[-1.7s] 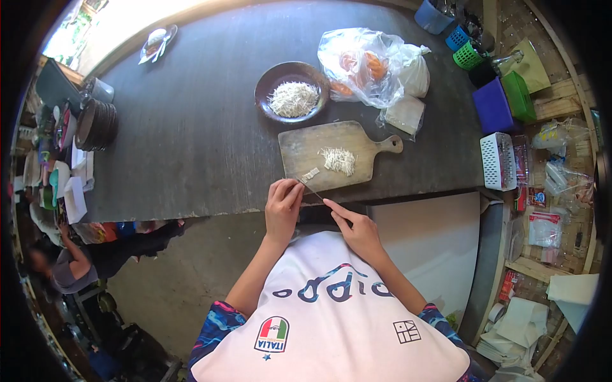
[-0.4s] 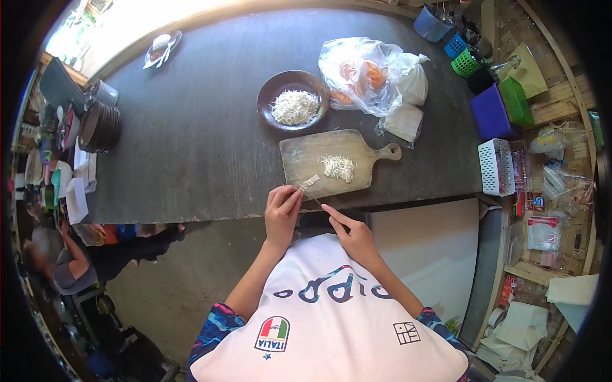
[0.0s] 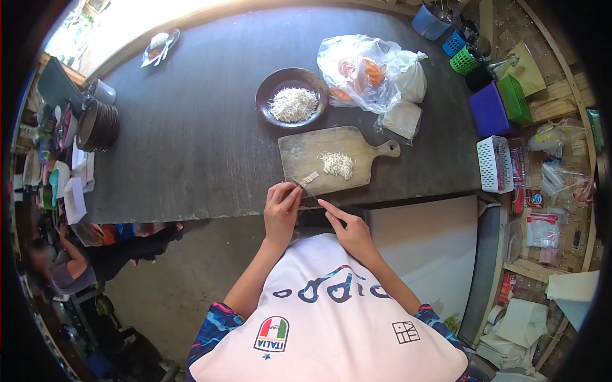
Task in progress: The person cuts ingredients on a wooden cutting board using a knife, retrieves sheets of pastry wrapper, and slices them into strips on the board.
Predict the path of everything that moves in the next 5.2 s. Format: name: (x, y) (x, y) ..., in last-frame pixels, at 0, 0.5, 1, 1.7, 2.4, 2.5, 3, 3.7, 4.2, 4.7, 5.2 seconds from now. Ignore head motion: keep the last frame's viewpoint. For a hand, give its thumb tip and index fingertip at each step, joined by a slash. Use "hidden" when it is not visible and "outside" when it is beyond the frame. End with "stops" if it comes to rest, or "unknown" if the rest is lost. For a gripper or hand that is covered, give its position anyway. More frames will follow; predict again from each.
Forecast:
small kitchen knife with black handle: (314, 198) (318, 200) (318, 200) (317, 202) (313, 201) (317, 196) (334, 185) (358, 171) (360, 158) (349, 158) (344, 169)
bunch of shredded pastry strips: (337, 164) (337, 164) (337, 164) (337, 164) (337, 164) (337, 164) (337, 164) (343, 165) (339, 162) (330, 160) (324, 157)
left hand: (299, 194)/(299, 188) (299, 193)/(299, 187) (298, 195)/(297, 188) (298, 195)/(299, 189) (289, 189)/(286, 182) (290, 189)/(289, 181) (312, 185)/(307, 169) (349, 181)/(331, 146) (346, 186)/(330, 146) (332, 173)/(328, 138) (335, 163)/(326, 124)
right hand: (327, 215)/(321, 199) (331, 217)/(325, 202) (331, 217)/(325, 203) (328, 221)/(323, 206) (327, 221)/(322, 204) (329, 215)/(324, 200) (343, 204)/(341, 186) (364, 188)/(362, 173) (361, 180)/(362, 163) (349, 174)/(351, 163) (351, 184)/(355, 179)

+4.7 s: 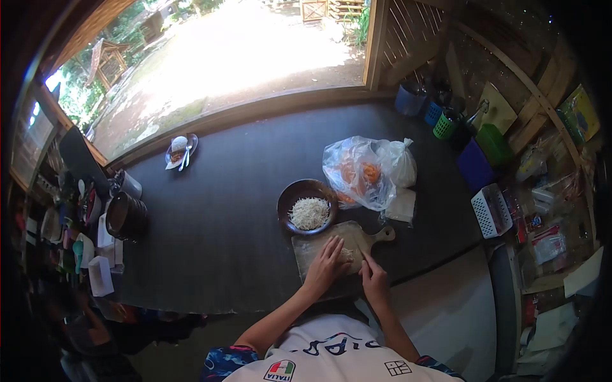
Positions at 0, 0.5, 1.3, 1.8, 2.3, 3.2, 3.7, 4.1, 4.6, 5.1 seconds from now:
bunch of shredded pastry strips: (346, 256) (341, 255) (344, 250) (339, 253) (339, 254) (336, 253) (339, 252) (338, 251) (312, 216) (334, 253)
left hand: (349, 266)/(342, 239) (351, 258)/(339, 228) (351, 254)/(339, 228) (340, 266)/(335, 238) (338, 269)/(338, 237) (329, 273)/(344, 255) (335, 267)/(342, 252) (336, 256)/(341, 247) (311, 219)/(314, 208) (316, 228)/(309, 213)
right hand: (363, 265)/(363, 255) (366, 273)/(369, 268) (368, 264)/(370, 260) (366, 268)/(367, 263) (375, 269)/(377, 265) (366, 266)/(368, 262) (367, 259)/(370, 255) stops

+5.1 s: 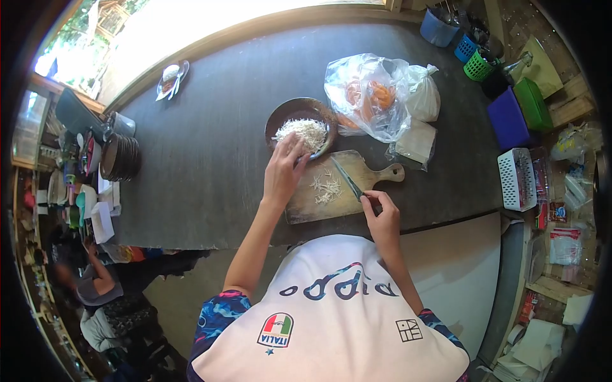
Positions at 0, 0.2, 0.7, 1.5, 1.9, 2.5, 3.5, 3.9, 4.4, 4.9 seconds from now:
small kitchen knife with black handle: (354, 187) (354, 188) (356, 195) (354, 199) (360, 206) (359, 201) (364, 193) (363, 198) (355, 202) (352, 205)
bunch of shredded pastry strips: (326, 188) (326, 188) (326, 188) (326, 190) (326, 191) (334, 197) (315, 174) (294, 140) (328, 192) (328, 192)
left hand: (307, 156)/(300, 137) (304, 152)/(295, 135) (323, 201)/(305, 172) (325, 205)/(300, 174) (332, 208)/(308, 180) (340, 208)/(334, 178) (314, 176)/(319, 166) (295, 142)/(295, 127) (329, 203)/(305, 166) (325, 188)/(305, 159)
right hand: (363, 199)/(366, 194) (363, 199)/(367, 194) (363, 207)/(369, 204) (361, 208)/(367, 204) (367, 220)/(373, 217) (366, 212)/(372, 210) (372, 208)/(378, 205) (372, 211)/(377, 207) (359, 217)/(365, 213) (359, 218)/(364, 214)

